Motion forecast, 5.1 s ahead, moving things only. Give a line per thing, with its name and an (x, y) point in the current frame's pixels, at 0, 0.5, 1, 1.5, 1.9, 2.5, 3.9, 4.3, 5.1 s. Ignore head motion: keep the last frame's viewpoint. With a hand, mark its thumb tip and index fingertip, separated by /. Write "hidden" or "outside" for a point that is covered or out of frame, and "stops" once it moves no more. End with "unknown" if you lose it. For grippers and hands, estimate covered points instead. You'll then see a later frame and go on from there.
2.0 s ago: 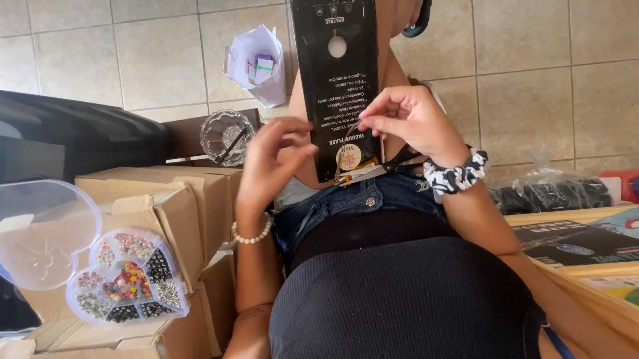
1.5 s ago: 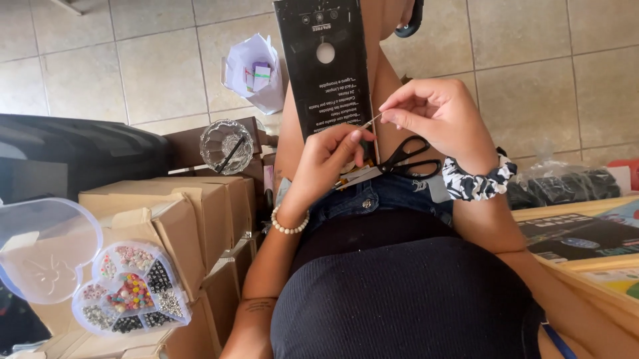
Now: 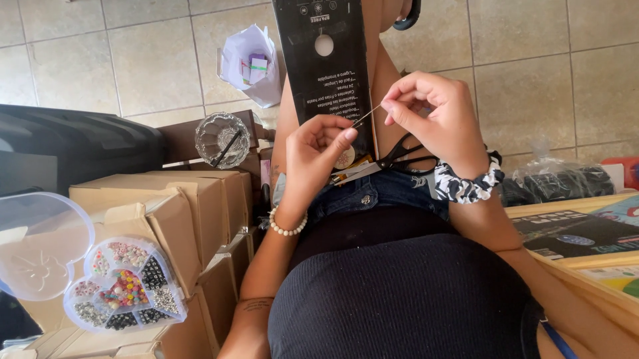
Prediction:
thin cord bracelet with beads: (359, 122) (351, 134) (354, 133) (356, 131) (352, 132) (345, 143) (355, 141) stops
left hand: (355, 130)/(351, 121) (345, 131)/(353, 125) (346, 129)/(353, 126) (345, 131)/(352, 127) (352, 135)/(356, 134) (352, 144)/(356, 147) (350, 138)/(354, 138) (352, 144)/(354, 143) (349, 138)/(352, 138)
right hand: (385, 104)/(385, 100) (353, 136)/(351, 136) (365, 146)/(365, 136) (357, 118)/(354, 112) (356, 123)/(351, 128) (351, 143)/(344, 145) (368, 138)/(364, 138) (359, 141)/(363, 141) (369, 136)/(369, 137)

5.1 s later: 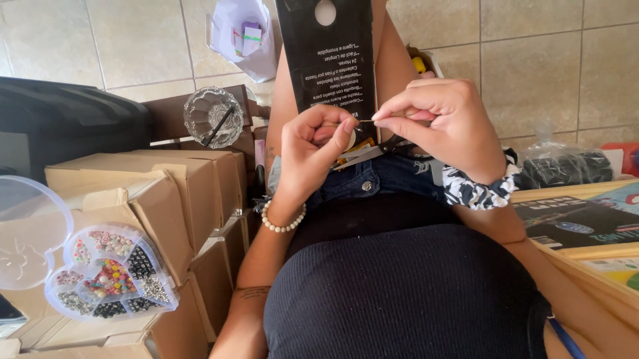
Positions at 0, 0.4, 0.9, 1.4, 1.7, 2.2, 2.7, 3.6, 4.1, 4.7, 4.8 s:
thin cord bracelet with beads: (359, 124) (329, 99) (309, 87) (307, 91) (312, 101) (310, 101) (311, 101) (310, 101) (289, 95) stops
black-handled scissors: (381, 149) (384, 147) (386, 150) (411, 152) (368, 136) (362, 141) (358, 143) (357, 146) (338, 150) (340, 177) (340, 177)
orange lighter: (358, 149) (358, 149) (358, 149) (358, 149) (358, 149) (358, 149) (358, 149) (358, 149) (358, 149) (358, 149) (345, 152)
left hand: (351, 121)/(354, 121) (327, 105)/(325, 102) (306, 94)/(305, 91) (305, 95)/(304, 92) (310, 106)/(309, 104) (309, 106)/(310, 106) (308, 105)/(309, 105) (308, 105)/(309, 105) (284, 99)/(288, 98) stops
right hand: (375, 120)/(375, 121) (403, 154)/(399, 140) (423, 157)/(420, 140) (407, 183)/(403, 147) (380, 147)/(392, 167) (370, 159)/(392, 168) (368, 158)/(390, 166) (367, 158)/(391, 167) (403, 141)/(395, 121) (341, 140)/(348, 143) (353, 143)/(363, 151)

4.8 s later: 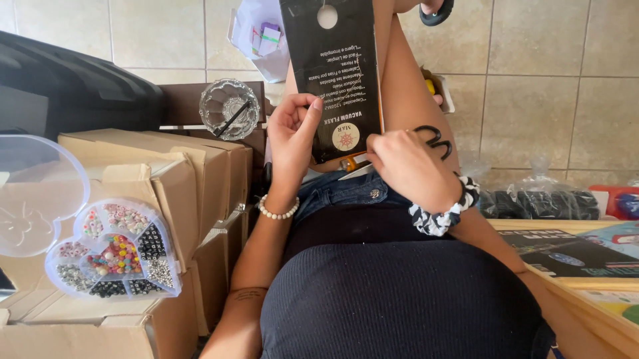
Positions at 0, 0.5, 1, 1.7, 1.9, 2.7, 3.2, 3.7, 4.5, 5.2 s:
thin cord bracelet with beads: (321, 99) (321, 100) (319, 96) (336, 103) (341, 102) (342, 104) (346, 107) (345, 107) (342, 138) (337, 128)
orange lighter: (355, 162) (346, 168) (342, 171) (366, 129) (363, 108) (363, 114) (371, 112) (371, 106) (362, 138) (385, 117)
left hand: (317, 102)/(317, 102) (318, 104)/(318, 103) (316, 101)/(317, 99) (332, 106)/(331, 103) (338, 107)/(339, 103) (344, 107)/(343, 104) (344, 108)/(343, 104) (342, 107)/(346, 102) (311, 110)/(341, 94) (331, 127)/(337, 126)
right hand: (370, 153)/(378, 162) (338, 178)/(344, 166) (339, 170)/(350, 171) (363, 112)/(345, 109) (365, 100)/(351, 87) (369, 96)/(361, 96) (376, 91)/(370, 87) (373, 99)/(371, 87) (347, 143)/(351, 129) (376, 117)/(378, 109)

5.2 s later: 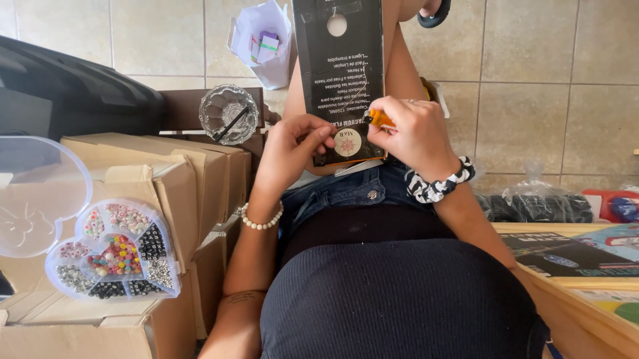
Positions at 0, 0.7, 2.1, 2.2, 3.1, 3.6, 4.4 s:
thin cord bracelet with beads: (334, 131) (349, 121) (324, 129) (313, 175) (352, 174) (363, 174) (356, 197)
orange lighter: (380, 119) (353, 170) stops
left hand: (328, 129)/(334, 128) (344, 120)/(353, 114) (313, 94)/(345, 93) (366, 107)/(380, 112) (335, 116)/(340, 118) (340, 129)/(340, 130) (398, 155)/(389, 152)
right hand: (372, 120)/(374, 112) (357, 142)/(356, 122) (329, 165)/(334, 154) (312, 195)/(313, 184) (362, 186)/(329, 150) (371, 202)/(336, 160) (354, 179)/(354, 177)

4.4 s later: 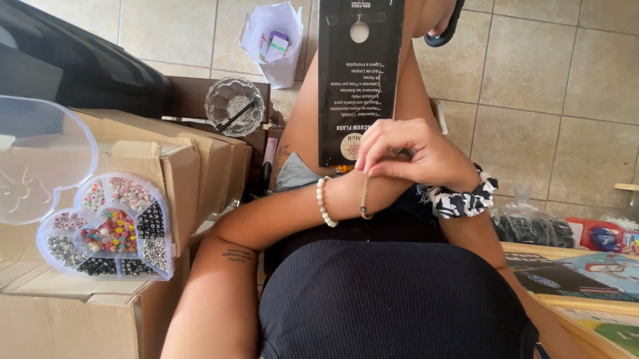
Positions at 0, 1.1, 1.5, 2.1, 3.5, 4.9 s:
thin cord bracelet with beads: (364, 194) (356, 96) (353, 95) (369, 115) (367, 122) (350, 114)
left hand: (404, 161)/(394, 157) (300, 83)/(310, 87) (286, 80)/(290, 66) (369, 120)/(365, 110) (358, 120)/(356, 122) (344, 109)/(344, 107)
right hand: (364, 177)/(364, 174) (417, 89)/(431, 114) (433, 81)/(429, 100) (383, 114)/(377, 117) (382, 110)/(386, 114) (351, 123)/(360, 116)

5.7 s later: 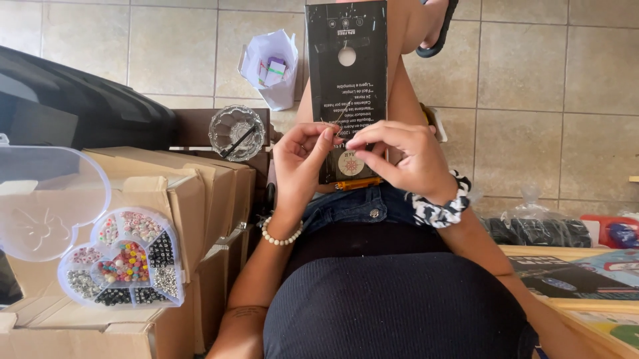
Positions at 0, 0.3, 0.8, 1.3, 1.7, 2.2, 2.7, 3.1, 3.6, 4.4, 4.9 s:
thin cord bracelet with beads: (341, 136) (340, 138) (341, 137) (360, 143) (363, 151) (361, 142) (333, 128) (331, 127) (336, 126) (341, 132) (358, 143)
orange lighter: (357, 183) (357, 183) (357, 183) (357, 183) (357, 183) (357, 183) (357, 183) (340, 181) (363, 130) (372, 137) (362, 182)
left hand: (330, 129)/(330, 128) (331, 132)/(331, 129) (327, 132)/(328, 130) (350, 146)/(351, 145) (368, 161)/(366, 159) (350, 145)/(354, 143) (329, 133)/(330, 131) (322, 129)/(324, 129) (331, 133)/(332, 133) (336, 136)/(337, 136) (355, 150)/(359, 150)
right hand: (354, 150)/(349, 146) (362, 164)/(347, 159) (359, 149)/(356, 144) (366, 148)/(367, 144) (364, 146)/(362, 141) (367, 145)/(368, 134) (362, 173)/(364, 161) (346, 193)/(344, 184) (374, 124)/(355, 110) (367, 147)/(362, 128) (357, 138)/(360, 131)

